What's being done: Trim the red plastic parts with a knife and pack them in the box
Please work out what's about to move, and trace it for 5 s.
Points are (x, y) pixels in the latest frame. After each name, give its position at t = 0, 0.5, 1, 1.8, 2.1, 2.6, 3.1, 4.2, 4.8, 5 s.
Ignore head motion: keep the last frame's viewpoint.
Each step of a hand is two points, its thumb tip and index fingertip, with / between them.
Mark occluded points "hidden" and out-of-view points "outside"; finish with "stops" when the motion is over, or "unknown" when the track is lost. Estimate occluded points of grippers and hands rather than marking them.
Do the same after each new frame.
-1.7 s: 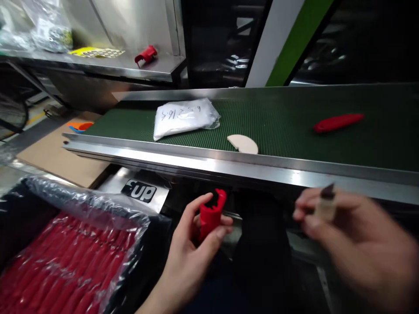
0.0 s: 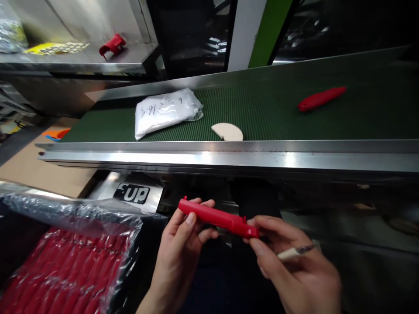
craft knife with pale handle: (290, 254) (283, 236) (258, 250) (249, 219) (259, 216) (233, 296) (224, 231) (213, 240) stops
red plastic handle shell: (218, 218) (214, 219) (179, 232) (181, 217) (202, 221) (191, 248) (186, 301) outside stops
left hand: (195, 212)/(199, 201) (182, 214)/(193, 202) (146, 225)/(164, 214) (153, 203)/(165, 206) (170, 209)/(191, 218) (178, 221)/(184, 217) (180, 252)/(192, 252) (177, 263)/(190, 264) (177, 264)/(190, 261) (177, 266)/(190, 266)
right hand: (253, 238)/(256, 222) (252, 231)/(254, 216) (231, 245)/(226, 225) (226, 219)/(226, 206) (243, 214)/(238, 208) (226, 284)/(212, 265) (230, 244)/(200, 233) (223, 255)/(199, 247) stops

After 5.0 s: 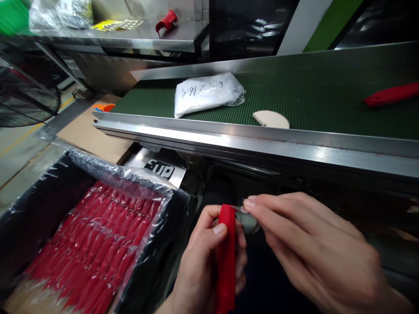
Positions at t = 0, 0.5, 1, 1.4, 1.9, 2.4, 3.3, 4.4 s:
craft knife with pale handle: (252, 210) (253, 210) (255, 219) (265, 249) (258, 269) (280, 208) (287, 210) (285, 215)
red plastic handle shell: (226, 257) (227, 258) (226, 255) (222, 241) (218, 223) (225, 252) (229, 251) (234, 264)
left hand: (223, 220)/(234, 224) (225, 220)/(236, 224) (223, 215)/(234, 219) (220, 204)/(227, 204) (214, 189)/(218, 193) (249, 230)/(236, 223) (246, 225)/(251, 222) (231, 222)/(261, 236)
right hand: (270, 224)/(246, 211) (270, 225)/(249, 210) (272, 234)/(244, 218) (271, 260)/(240, 245) (281, 275)/(250, 265) (282, 224)/(257, 208) (289, 223)/(265, 210) (283, 228)/(262, 217)

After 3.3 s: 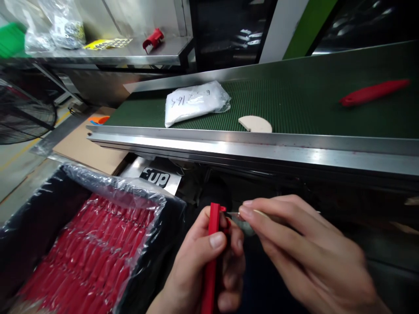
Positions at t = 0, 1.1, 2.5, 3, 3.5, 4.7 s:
craft knife with pale handle: (263, 215) (263, 219) hidden hidden (355, 199) (255, 224)
red plastic handle shell: (211, 259) (218, 271) (287, 77) (279, 106) stops
red plastic handle shell: (375, 92) (375, 92) (375, 92) (372, 82) (329, 163) (230, 267)
left hand: (223, 232)/(230, 228) (212, 229)/(239, 241) (305, 80)/(307, 70) (384, 87)/(375, 74) (394, 161)/(356, 127) (224, 229)/(242, 232)

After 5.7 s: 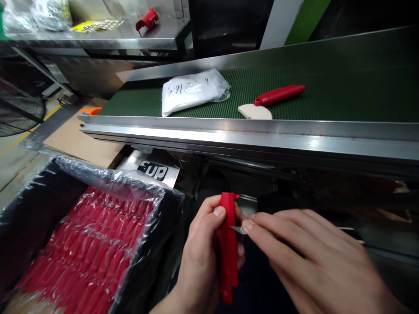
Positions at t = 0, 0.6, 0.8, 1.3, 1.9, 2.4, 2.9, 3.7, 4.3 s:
craft knife with pale handle: (259, 231) (265, 255) (266, 259) (277, 204) (280, 206) (281, 209) (274, 206) (283, 217) (312, 189)
red plastic handle shell: (228, 246) (222, 221) (220, 217) (234, 243) (238, 247) (238, 249) (238, 248) (236, 265) (247, 279)
left hand: (223, 206)/(234, 207) (219, 187)/(229, 187) (215, 181)/(223, 183) (255, 222)/(241, 217) (261, 226)/(247, 222) (254, 227)/(252, 227) (262, 241)/(261, 242) (225, 225)/(262, 253) (253, 244)/(296, 290)
right hand: (273, 245)/(243, 230) (268, 266)/(243, 255) (274, 268)/(248, 258) (283, 219)/(257, 203) (284, 218)/(262, 203) (290, 224)/(263, 209) (290, 215)/(268, 199) (293, 232)/(265, 221) (320, 206)/(311, 190)

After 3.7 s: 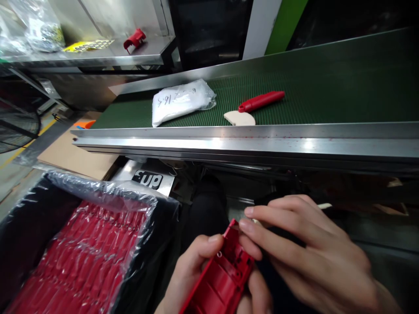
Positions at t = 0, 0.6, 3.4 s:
craft knife with pale handle: (265, 222) (289, 193) (301, 108)
red plastic handle shell: (219, 275) (229, 289) hidden
left hand: (211, 233)/(246, 260) (233, 252)/(274, 296) unknown
right hand: (272, 237)/(243, 227) (296, 209)/(280, 196) (188, 106)/(190, 103)

